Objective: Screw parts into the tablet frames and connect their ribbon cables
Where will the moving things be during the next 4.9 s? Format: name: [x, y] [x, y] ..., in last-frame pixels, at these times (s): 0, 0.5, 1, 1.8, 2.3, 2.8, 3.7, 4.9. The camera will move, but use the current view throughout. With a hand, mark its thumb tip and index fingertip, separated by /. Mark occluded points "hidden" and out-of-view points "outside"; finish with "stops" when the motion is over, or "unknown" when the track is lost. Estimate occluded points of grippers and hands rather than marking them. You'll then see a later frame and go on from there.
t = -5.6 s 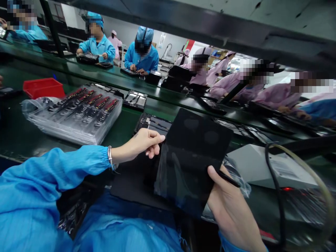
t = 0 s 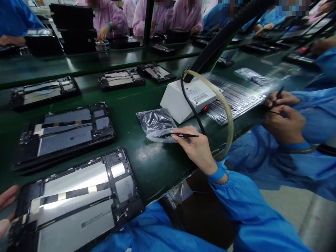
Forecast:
black tweezers: [185, 135] [182, 135] [280, 172] [164, 167] [90, 163] [92, 164] [90, 168] [89, 167]
right hand: [173, 135]/[171, 134] [172, 134]/[170, 133] [289, 170]/[261, 160] unknown

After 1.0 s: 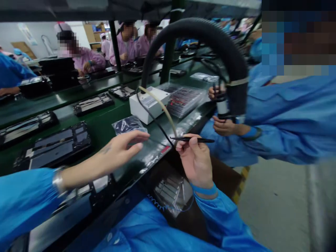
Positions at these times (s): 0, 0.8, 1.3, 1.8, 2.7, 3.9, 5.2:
black tweezers: [193, 140] [117, 152] [67, 160] [73, 166] [72, 170] [71, 169] hidden
left hand: [146, 142]/[149, 137] [107, 142]/[116, 137] [56, 196]/[66, 186] [57, 203]/[68, 192] [54, 204]/[64, 198] [53, 205]/[66, 196] [37, 199]/[48, 185]

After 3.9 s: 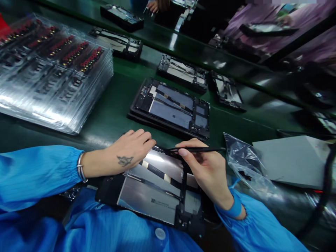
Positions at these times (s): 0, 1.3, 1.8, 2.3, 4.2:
black tweezers: [197, 150] hidden hidden [189, 158] [163, 172]
left hand: [138, 147]/[147, 149] [143, 137]/[151, 130] [37, 46]/[42, 43] outside [4, 189]/[8, 190]

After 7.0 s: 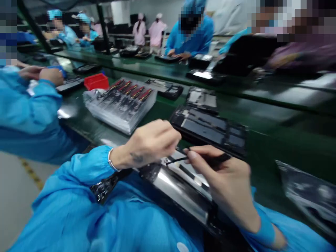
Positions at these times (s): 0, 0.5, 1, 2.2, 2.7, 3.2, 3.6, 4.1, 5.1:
black tablet frame with screen: [202, 99] [202, 99] [202, 99] [202, 99] [230, 82] [252, 70] [220, 115] [207, 123] [207, 123]
black tweezers: [216, 160] [211, 159] [207, 158] [257, 166] [272, 181] outside [334, 181] [240, 184] [225, 178]
thin black ribbon cable: [177, 160] [174, 162] [171, 164] [228, 149] [232, 152] [304, 159] [285, 160] [207, 169] [204, 167]
left hand: [169, 134]/[168, 139] [102, 151]/[105, 150] [116, 155]/[120, 153] unknown

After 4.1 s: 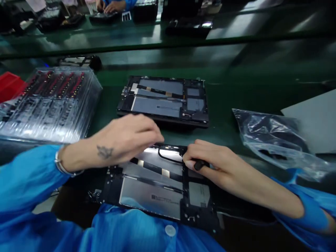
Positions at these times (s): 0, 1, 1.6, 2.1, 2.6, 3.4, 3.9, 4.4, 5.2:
black tablet frame with screen: [158, 185] [158, 185] [158, 185] [158, 185] [158, 185] [158, 185] [158, 185] [155, 177] [149, 182]
black tweezers: [200, 165] [188, 159] [186, 158] [201, 156] [198, 160] [195, 161] [191, 159] outside [166, 227]
thin black ribbon cable: [169, 159] [168, 155] [167, 155] [172, 154] [171, 156] [171, 156] [170, 155] [169, 153] [165, 146]
left hand: [151, 142]/[161, 142] [144, 158]/[154, 153] [144, 157]/[152, 154] [149, 161]/[160, 153] [145, 159]/[159, 152] [146, 161]/[160, 153] [151, 157]/[164, 152] [162, 149]/[174, 148] [161, 139]/[158, 136]
right hand: [189, 160]/[194, 171] [187, 157]/[186, 162] [187, 155]/[186, 161] [187, 155]/[188, 161] [188, 157]/[191, 164] [190, 157]/[191, 164] [188, 156]/[191, 161] outside/[159, 223] [160, 230]/[134, 233]

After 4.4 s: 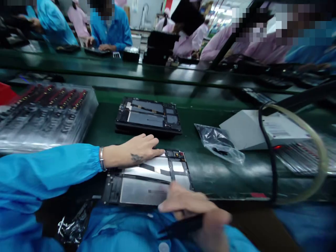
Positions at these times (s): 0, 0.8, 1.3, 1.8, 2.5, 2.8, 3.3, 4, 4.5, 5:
black tablet frame with screen: [149, 178] [149, 171] outside [186, 160] [174, 159] [173, 161] [181, 166] [156, 174] [150, 186] [149, 191]
black tweezers: [183, 226] [167, 198] [332, 228] [258, 188] [217, 166] [216, 169] [222, 191] [172, 191] [194, 171] [180, 148]
left hand: [154, 152]/[163, 151] [156, 139]/[153, 139] [168, 121]/[161, 131] [153, 138]/[140, 152] [145, 139]/[138, 152] [145, 139]/[139, 151] [148, 142]/[141, 154] [134, 125]/[138, 131] [139, 154]/[143, 152] [139, 155]/[143, 154]
right hand: [205, 217]/[159, 212] [162, 208]/[145, 205] [253, 173]/[266, 163] unknown

